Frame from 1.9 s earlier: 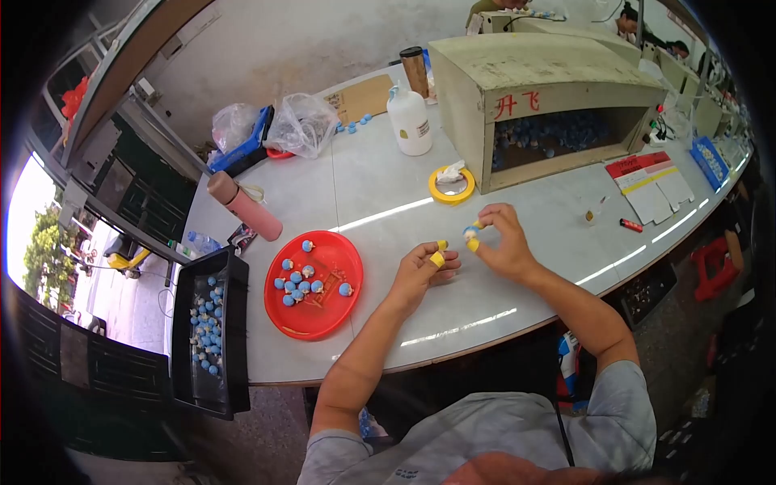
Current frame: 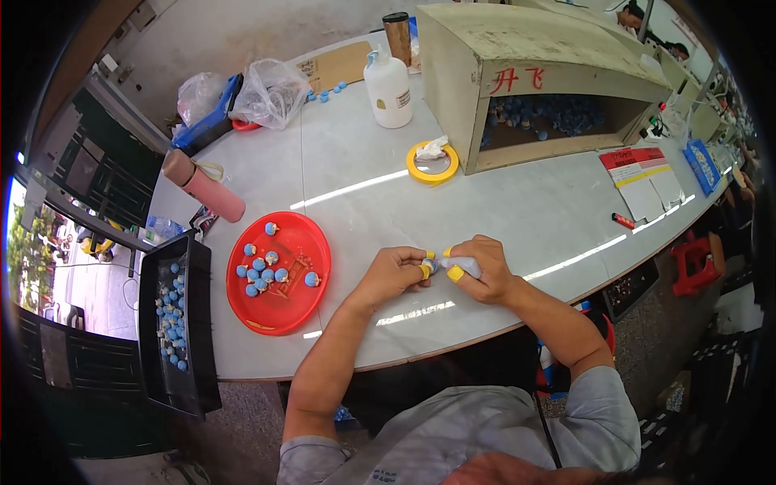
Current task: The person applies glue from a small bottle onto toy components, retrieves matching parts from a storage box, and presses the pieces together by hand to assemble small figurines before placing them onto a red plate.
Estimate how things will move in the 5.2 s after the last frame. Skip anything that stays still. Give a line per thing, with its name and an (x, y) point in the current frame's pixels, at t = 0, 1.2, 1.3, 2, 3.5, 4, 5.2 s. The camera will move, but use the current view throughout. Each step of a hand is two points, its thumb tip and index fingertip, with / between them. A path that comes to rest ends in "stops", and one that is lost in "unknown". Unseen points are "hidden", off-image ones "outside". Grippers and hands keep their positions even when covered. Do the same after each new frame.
small clear glue bottle: (460, 266) (456, 273) (456, 273) (461, 274) (512, 210) (595, 205) (592, 206)
blue and white figurine head: (430, 264) (428, 263) (428, 264) (427, 263) (419, 253) (418, 254) (410, 238)
left hand: (430, 268)/(433, 258) (426, 262)/(431, 258) (426, 262)/(431, 258) (423, 260)/(430, 256) (416, 252)/(419, 245) (418, 255)/(420, 246) (413, 238)/(409, 230)
right hand: (454, 270)/(454, 256) (448, 278)/(450, 261) (448, 278)/(449, 261) (451, 277)/(453, 262) (506, 218)/(513, 201) (588, 203)/(602, 200) (484, 179)/(479, 170)

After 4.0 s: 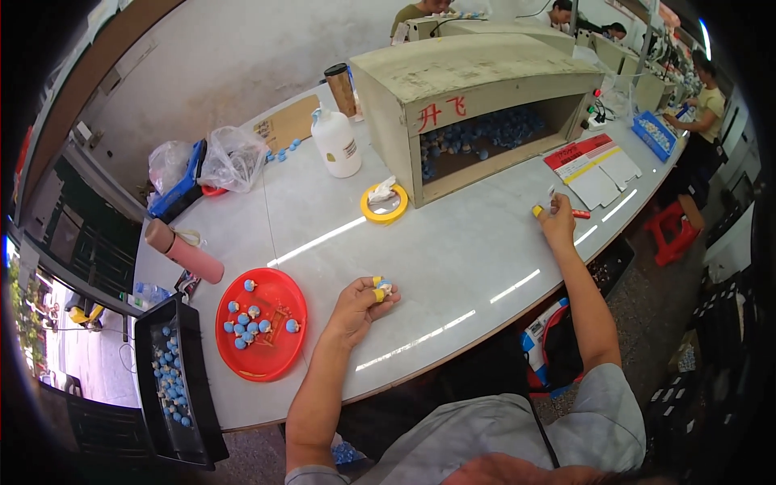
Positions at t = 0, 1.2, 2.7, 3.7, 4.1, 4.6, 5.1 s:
blue and white figurine head: (384, 289) (374, 275) (385, 275) (385, 276) stops
left hand: (384, 289)/(386, 281) (377, 274)/(372, 268) (378, 277)/(382, 270) (379, 276)/(382, 272) (380, 277)/(382, 274) stops
right hand: (541, 205)/(555, 199) (433, 208)/(428, 200) (392, 275)/(388, 262) (393, 273)/(390, 264) (391, 276)/(392, 268) (383, 276)/(390, 275) (385, 271)/(395, 277)

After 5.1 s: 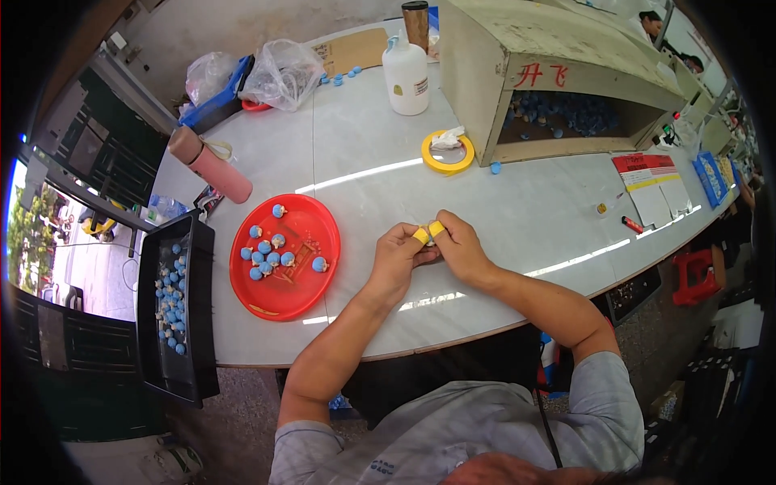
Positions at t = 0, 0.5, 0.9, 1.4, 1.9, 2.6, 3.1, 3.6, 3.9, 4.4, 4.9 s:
blue and white figurine head: (429, 236) (430, 238) (426, 235) (422, 222) (425, 232) stops
blue plastic half shell: hidden hidden hidden (425, 220) (427, 230) stops
left hand: (424, 230)/(427, 231) (426, 229)/(428, 232) (423, 226)/(425, 228) (417, 221)/(417, 217) (421, 235)/(423, 227) stops
right hand: (434, 226)/(443, 235) (436, 224)/(444, 235) (436, 221)/(440, 231) (435, 221)/(431, 214) (436, 232)/(433, 230) stops

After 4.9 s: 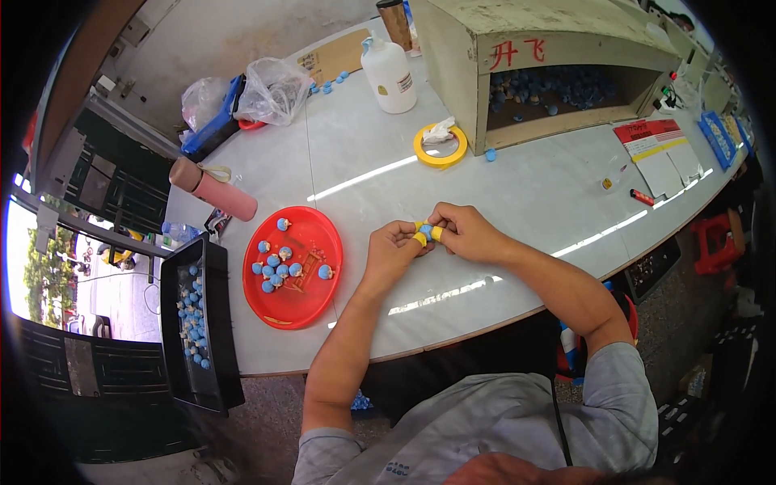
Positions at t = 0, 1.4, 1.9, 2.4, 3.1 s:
left hand: (421, 238)/(423, 229) (435, 231)/(433, 225) (426, 234)/(425, 227) (427, 235)/(427, 228) (428, 226)/(422, 219)

